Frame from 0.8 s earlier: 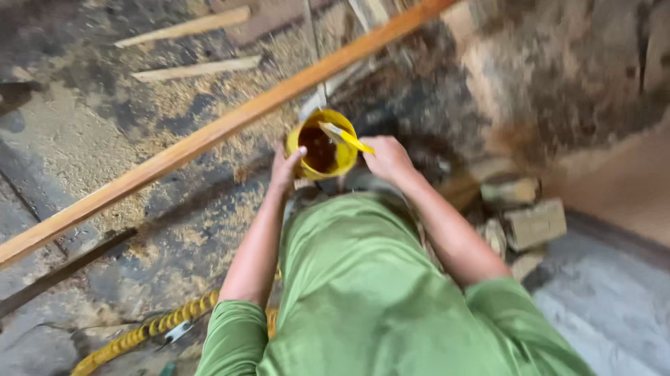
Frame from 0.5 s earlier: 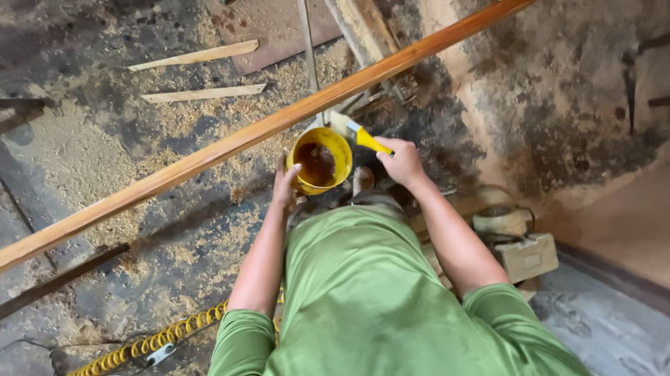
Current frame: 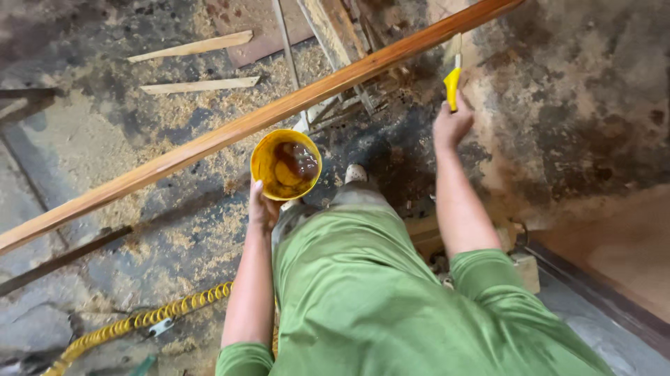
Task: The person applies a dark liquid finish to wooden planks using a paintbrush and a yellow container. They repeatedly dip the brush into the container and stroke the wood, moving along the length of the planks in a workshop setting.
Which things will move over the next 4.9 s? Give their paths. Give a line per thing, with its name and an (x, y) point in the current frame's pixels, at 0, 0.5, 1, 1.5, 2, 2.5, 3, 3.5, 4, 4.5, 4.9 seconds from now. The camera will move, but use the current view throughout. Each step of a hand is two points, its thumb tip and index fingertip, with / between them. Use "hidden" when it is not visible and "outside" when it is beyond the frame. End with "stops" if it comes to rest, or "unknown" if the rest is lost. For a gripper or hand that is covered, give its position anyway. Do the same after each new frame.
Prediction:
yellow plastic container: (286, 165) (258, 210) (223, 221) (184, 246) (168, 288) (180, 271) (174, 273) (186, 227) (295, 155) (429, 29) outside
yellow-handled paintbrush: (452, 79) (311, 144) (285, 151) (341, 118) (137, 217) (274, 151) (197, 181) (361, 116) (466, 90) (518, 24) outside
left hand: (261, 183)/(263, 162) (233, 235)/(241, 205) (193, 245)/(209, 215) (156, 276)/(173, 246) (145, 321)/(156, 290) (161, 306)/(170, 280) (158, 304)/(166, 275) (152, 251)/(168, 209) (260, 172)/(273, 154) (395, 35)/(405, 24) outside
right hand: (439, 100)/(447, 86) (327, 158)/(324, 146) (297, 166)/(295, 156) (335, 140)/(334, 127) (165, 226)/(153, 213) (267, 173)/(267, 161) (215, 202)/(206, 183) (362, 131)/(359, 115) (467, 109)/(469, 110) (522, 45)/(521, 35) outside

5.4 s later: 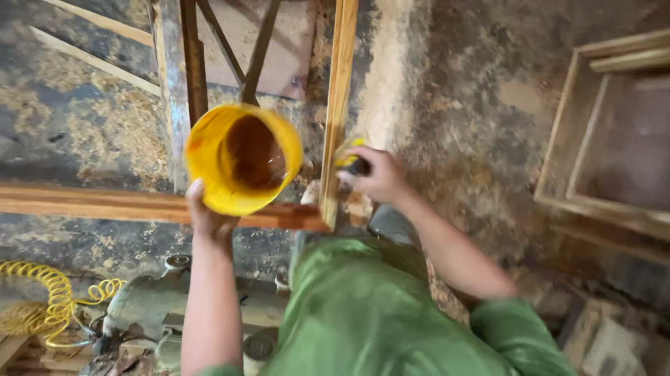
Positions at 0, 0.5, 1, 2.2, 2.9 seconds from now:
yellow plastic container: (244, 159) (325, 152) outside outside outside
yellow-handled paintbrush: (353, 159) (331, 35) outside outside outside
left hand: (201, 180)/(225, 147) (312, 186)/(289, 148) (324, 16)/outside outside outside
right hand: (341, 178)/(343, 159) (329, 61)/(322, 54) outside outside outside

